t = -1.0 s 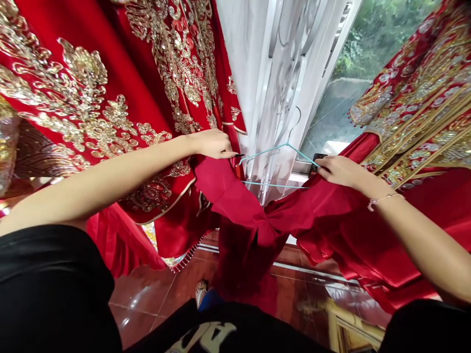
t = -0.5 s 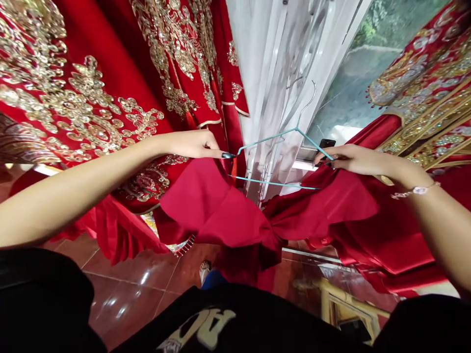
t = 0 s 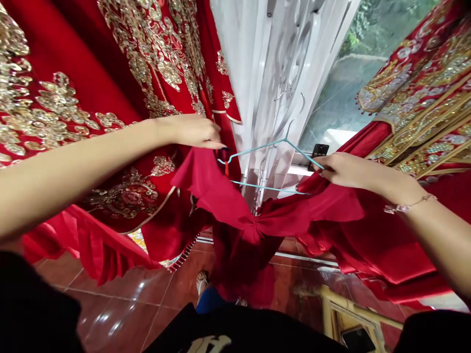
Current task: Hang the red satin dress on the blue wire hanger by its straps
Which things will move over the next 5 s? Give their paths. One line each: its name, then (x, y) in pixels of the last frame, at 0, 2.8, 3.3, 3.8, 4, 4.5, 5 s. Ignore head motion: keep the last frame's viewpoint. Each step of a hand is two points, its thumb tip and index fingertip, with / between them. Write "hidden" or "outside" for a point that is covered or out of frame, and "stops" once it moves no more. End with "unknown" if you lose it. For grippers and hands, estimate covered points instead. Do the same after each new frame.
red satin dress: (250, 233) hidden hidden (259, 225) (259, 225) (252, 223) (260, 233)
blue wire hanger: (281, 165) (269, 167) (269, 167) (269, 167) (269, 167) (276, 152) (277, 160)

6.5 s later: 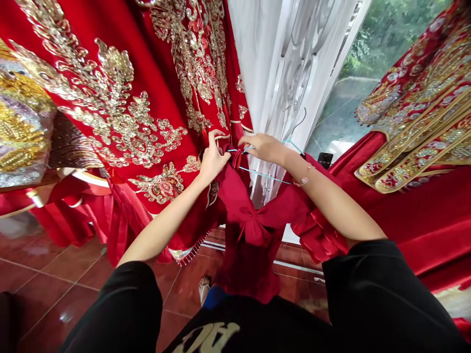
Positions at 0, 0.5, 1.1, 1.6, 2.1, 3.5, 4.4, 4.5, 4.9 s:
red satin dress: (254, 226) (259, 223) (263, 224) (266, 226) (262, 225) (264, 224) (267, 266) stops
left hand: (226, 156)/(224, 135) (255, 150)/(261, 128) (268, 159)/(268, 131) (239, 159)/(239, 141) (233, 158)/(237, 149) (216, 152)/(229, 149) (217, 233)/(219, 236) (222, 236)/(222, 239) (267, 239)/(269, 240)
right hand: (248, 150)/(240, 148) (262, 150)/(252, 148) (292, 172)/(307, 147) (318, 178)/(316, 167) (326, 176)/(323, 172) (343, 182)/(345, 180) (319, 241)/(325, 247) (320, 242)/(327, 249) (292, 242)/(298, 240)

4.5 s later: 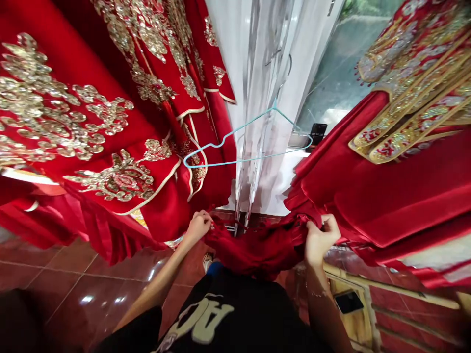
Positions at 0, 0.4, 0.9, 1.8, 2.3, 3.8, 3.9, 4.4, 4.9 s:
red satin dress: (258, 247) (254, 251) (252, 253) (260, 245) (250, 244) (240, 231) (240, 232) (245, 227) (248, 224)
blue wire hanger: (265, 134) (265, 134) (265, 134) (265, 134) (265, 134) (284, 143) (283, 144) (280, 143) (273, 138)
left hand: (211, 223)/(211, 226) (255, 224)/(258, 224) (256, 232)/(257, 225) (252, 222)/(249, 227) (236, 204)/(234, 209) (177, 142)/(196, 145) (180, 131)/(202, 143) (228, 115)/(232, 146) (221, 208)/(219, 212)
right hand: (310, 222)/(317, 228) (281, 225)/(287, 222) (273, 229)/(275, 223) (303, 226)/(309, 214) (287, 212)/(285, 217) (339, 152)/(328, 146) (340, 149)/(325, 145) (326, 151)/(314, 148) (329, 173)/(326, 165)

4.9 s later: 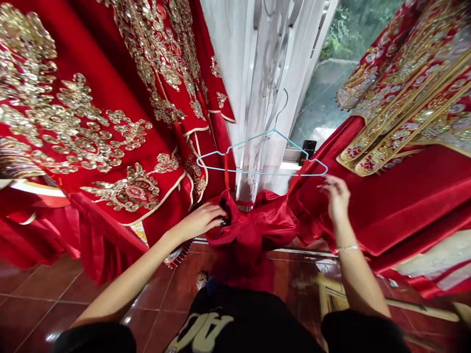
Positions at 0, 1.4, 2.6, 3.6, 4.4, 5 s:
red satin dress: (249, 233) (252, 231) (251, 222) (255, 220) (254, 219) (262, 219)
left hand: (222, 218)/(221, 222) (197, 180)/(194, 177) (224, 148)/(227, 137) (200, 173)/(188, 174) (251, 120)/(251, 118) (311, 165)/(313, 165)
right hand: (321, 185)/(318, 177) (317, 201)/(340, 177) (322, 168)/(311, 167) (329, 164)/(325, 149) (316, 166)/(314, 170) (323, 148)/(318, 139)

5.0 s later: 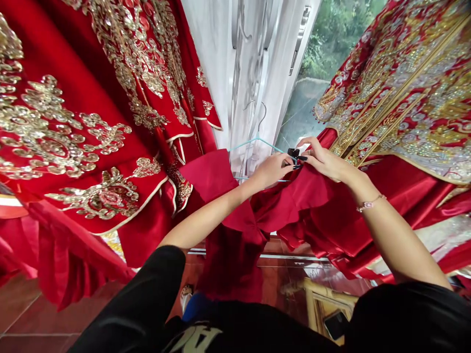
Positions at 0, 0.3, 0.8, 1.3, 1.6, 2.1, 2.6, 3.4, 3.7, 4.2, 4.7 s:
red satin dress: (247, 226) (247, 225) (236, 229) (230, 231) (230, 226) (230, 221) (234, 225) (237, 225) (235, 224) (238, 223) (240, 234)
left hand: (291, 171)/(293, 172) (293, 165)/(296, 163) (234, 184)/(244, 177) (177, 194)/(173, 199) (202, 160)/(201, 163) (219, 157)/(217, 159) (211, 175)/(206, 146) (208, 169)/(212, 143) (208, 170)/(213, 142) (196, 154)/(201, 136) (185, 170)/(201, 164)
right hand: (299, 157)/(296, 148) (293, 148)/(289, 137) (293, 126)/(290, 116) (221, 160)/(207, 168) (225, 160)/(215, 169) (244, 145)/(234, 147) (308, 159)/(305, 145) (283, 175)/(285, 160) (284, 175)/(286, 163) (296, 170)/(294, 167) (304, 197)/(305, 195)

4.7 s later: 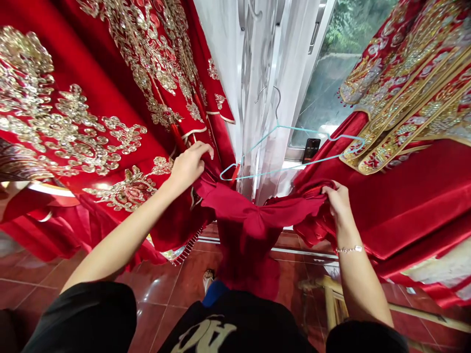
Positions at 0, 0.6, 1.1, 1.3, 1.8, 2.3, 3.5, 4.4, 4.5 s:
red satin dress: (252, 227) (247, 251) (247, 249) (248, 249) (246, 250) (247, 250) (249, 262) (251, 257) (249, 256)
blue wire hanger: (285, 149) (274, 142) (273, 142) (266, 142) (274, 142) (272, 142) (255, 154) stops
left hand: (197, 164)/(213, 157) (237, 191)/(238, 167) (245, 171)/(243, 178) (244, 173)/(241, 178) (248, 175)/(245, 177) (254, 178)/(252, 177) (194, 254)/(184, 258) (211, 233)/(214, 234) (214, 229)/(220, 231)
right hand: (323, 191)/(324, 189) (284, 234)/(290, 236) (285, 241)/(291, 244) (285, 242)/(291, 245) (283, 243)/(288, 245) (284, 245)/(291, 248) (299, 232)/(305, 231) (289, 236)/(300, 232) (287, 235)/(298, 231)

